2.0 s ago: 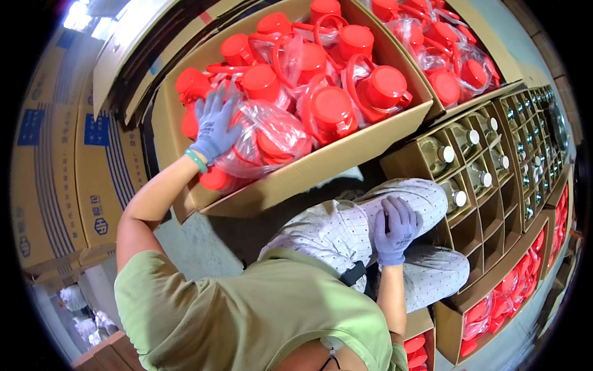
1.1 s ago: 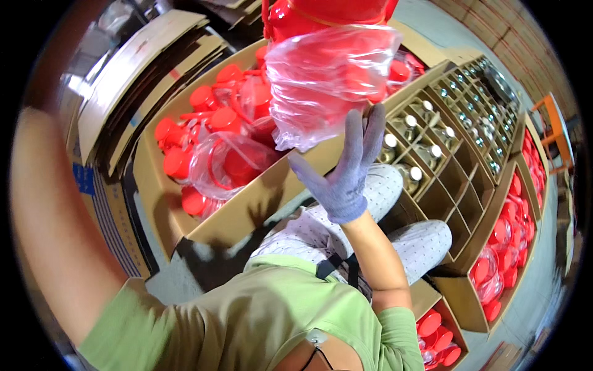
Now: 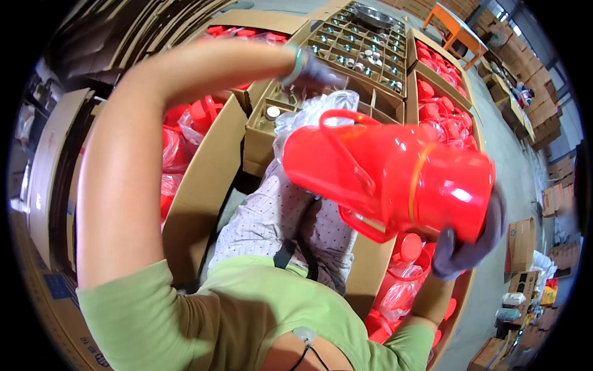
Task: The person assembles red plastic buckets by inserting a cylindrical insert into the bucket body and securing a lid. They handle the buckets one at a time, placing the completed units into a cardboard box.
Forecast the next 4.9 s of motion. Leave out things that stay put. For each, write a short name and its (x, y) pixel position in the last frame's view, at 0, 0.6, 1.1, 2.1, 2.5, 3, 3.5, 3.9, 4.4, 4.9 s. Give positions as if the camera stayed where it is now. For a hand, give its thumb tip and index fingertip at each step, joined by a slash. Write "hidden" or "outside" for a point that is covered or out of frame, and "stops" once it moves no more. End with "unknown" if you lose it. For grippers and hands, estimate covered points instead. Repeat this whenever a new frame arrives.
red plastic thermos shell: (389, 176) (327, 154) (323, 149) (332, 155) (334, 150) (334, 150) (334, 150) (334, 150) (320, 155) (318, 139)
clear plastic bag: (313, 113) (381, 94) stops
red screw cap with black center: (482, 199) (348, 84) (338, 93) (354, 115) (389, 71) (385, 127) stops
silver glass thermos liner: (329, 85) (329, 85) (329, 85) (329, 85) (329, 85) (329, 89) (340, 56) (365, 42) (344, 87) (339, 82)
left hand: (349, 88)/(321, 103) (352, 87)/(350, 79) (317, 63)/(335, 70) (335, 101)/(331, 50) (344, 18)/(360, 21) (335, 92)/(336, 80) (353, 52)/(351, 35) (354, 31)/outside (316, 67)/(324, 70) (334, 84)/(342, 72)
right hand: (448, 222)/(493, 193) (319, 273)/(312, 263) (370, 90)/(362, 85) (394, 104)/(389, 91) (427, 75)/(407, 59) (425, 148)/(417, 150) (373, 84)/(356, 91) (403, 53)/(381, 41) (375, 88)/(354, 82) (393, 149)/(399, 161)

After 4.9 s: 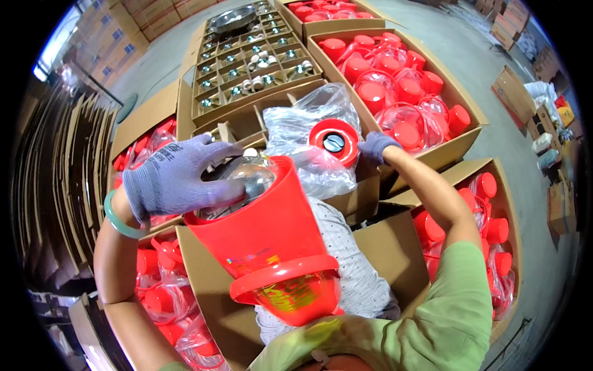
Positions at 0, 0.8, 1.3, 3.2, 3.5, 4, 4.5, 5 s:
red plastic thermos shell: (273, 246) (289, 245) (285, 249) (285, 249) (285, 249) (285, 249) (285, 249) (278, 272)
clear plastic bag: (301, 134) (301, 134) (301, 134) (301, 134) (423, 205) (378, 146) (338, 171) (351, 186)
red screw cap with black center: (334, 143) (332, 103) (284, 42) (252, 351) (285, 344) (290, 334) (217, 330) (172, 275)
silver glass thermos liner: (236, 185) (279, 174) (254, 182) hidden hidden hidden hidden hidden
left hand: (233, 197)/(233, 155) (278, 192)/(257, 172) (250, 48)/(282, 77) outside/(253, 369) (220, 349)/(304, 347) (244, 352)/(320, 337) (172, 358)/(220, 321) (181, 219)/(196, 198)
right hand: (355, 142)/(368, 147) (362, 99)/(364, 105) (296, 89)/(329, 42) outside (404, 208)/(425, 179) (349, 128)/(352, 127) (310, 225)/(310, 218) (314, 240)/(312, 232)

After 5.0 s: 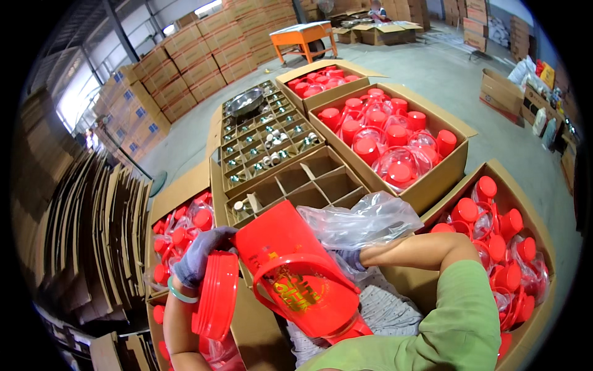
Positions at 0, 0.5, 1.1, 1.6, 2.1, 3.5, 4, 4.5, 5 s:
red plastic thermos shell: (298, 274) (308, 286) (321, 278) (314, 282) (314, 282) (314, 282) (294, 264) stops
clear plastic bag: (359, 225) (372, 260) (385, 264) stops
red screw cap with black center: (217, 295) (230, 323) (246, 310) (224, 263) (261, 324) (260, 249) (253, 210) stops
left hand: (229, 245)/(238, 234) (222, 273)/(239, 259) (242, 251)/(259, 237) (154, 203)/(200, 184) (191, 303)/(228, 244) (245, 326)/(140, 268) (217, 214)/(242, 204) (220, 217)/(245, 216) (225, 213)/(249, 203)
right hand: (338, 277)/(335, 272) (368, 316)/(360, 312) (367, 238)/(345, 232) (272, 307)/(212, 220) (271, 356)/(251, 363) (331, 268)/(295, 191) (273, 195)/(262, 194) (279, 199)/(263, 199) (278, 165)/(257, 193)

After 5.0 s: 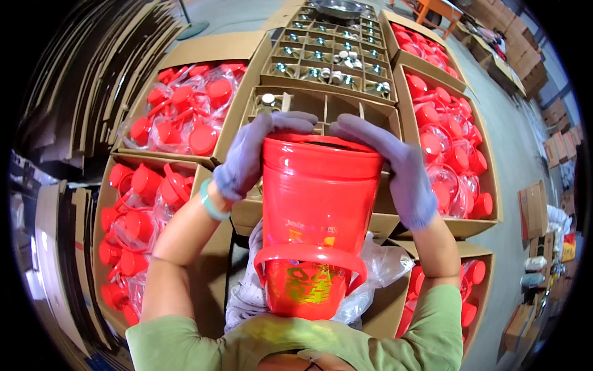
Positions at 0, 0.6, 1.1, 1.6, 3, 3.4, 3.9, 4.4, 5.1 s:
red plastic thermos shell: (315, 237) (319, 227) (325, 225) (363, 245) (331, 281) (311, 254) (312, 242) (322, 226) (322, 226)
clear plastic bag: (375, 274) (375, 274) (375, 274) (375, 274) (375, 274) (375, 274) (380, 77) (349, 64) (315, 113)
red screw cap with black center: (322, 148) (329, 151) (340, 145) (430, 144) (352, 207) (316, 168) (318, 166) (336, 145) (336, 145)
left hand: (271, 117)/(311, 123) (275, 118)/(307, 121) (278, 104)/(322, 106) (356, 135)/(372, 130) (285, 213)/(299, 213) (256, 176)/(267, 180) (274, 161)/(287, 166) (298, 36)/(308, 38) (304, 98)/(292, 118)
right hand: (420, 134)/(336, 123) (386, 136)/(345, 137) (388, 128)/(342, 135) (376, 173)/(352, 141) (343, 235)/(368, 202) (373, 146)/(377, 142) (404, 140)/(402, 134) (395, 82)/(380, 99) (368, 131)/(371, 126)

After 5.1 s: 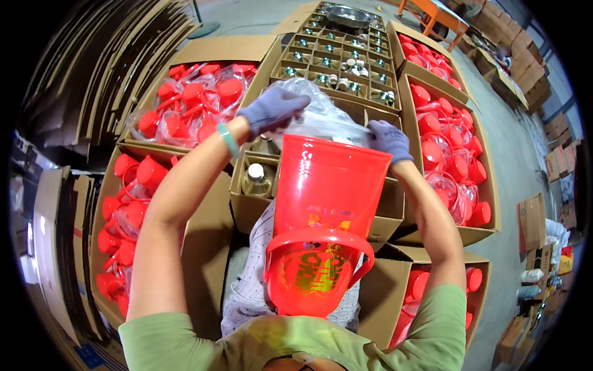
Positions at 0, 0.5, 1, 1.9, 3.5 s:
red plastic thermos shell: (322, 223) (325, 219) (294, 240) (104, 265) (160, 228)
clear plastic bag: (320, 116) (315, 162) (262, 226) (120, 268) (158, 221)
red screw cap with black center: (337, 146) (336, 134) (267, 162) hidden hidden
left hand: (311, 100)/(299, 119) (270, 262)/(273, 264) (296, 335)/(283, 319) (26, 210)/(34, 225) (140, 222)/(142, 210)
right hand: (369, 136)/(371, 131) (364, 276)/(356, 267) (356, 274)/(357, 254) (129, 116)/(127, 120) (176, 170)/(176, 161)

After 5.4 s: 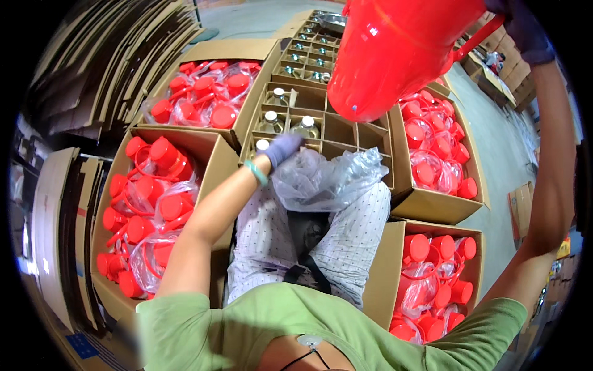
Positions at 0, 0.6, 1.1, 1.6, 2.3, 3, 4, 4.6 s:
red plastic thermos shell: hidden (324, 189) (343, 183) (347, 180) (340, 171) (340, 171) (333, 168) (335, 170)
silver glass thermos liner: (306, 129) (306, 129) (306, 129) (306, 129) (306, 129) (333, 74) (349, 119) (341, 126)
red screw cap with black center: hidden (342, 113) (363, 109) (374, 113) (377, 109) (384, 128) (384, 128) (396, 75)
clear plastic bag: (326, 178) hidden hidden (314, 144) stops
left hand: (314, 140)/(317, 145) (310, 103)/(323, 109) (341, 107)/(354, 98) (361, 123)/(355, 81) (336, 95)/(331, 87) (339, 58)/(327, 39) (324, 115)/(344, 105) (380, 75)/(370, 93)

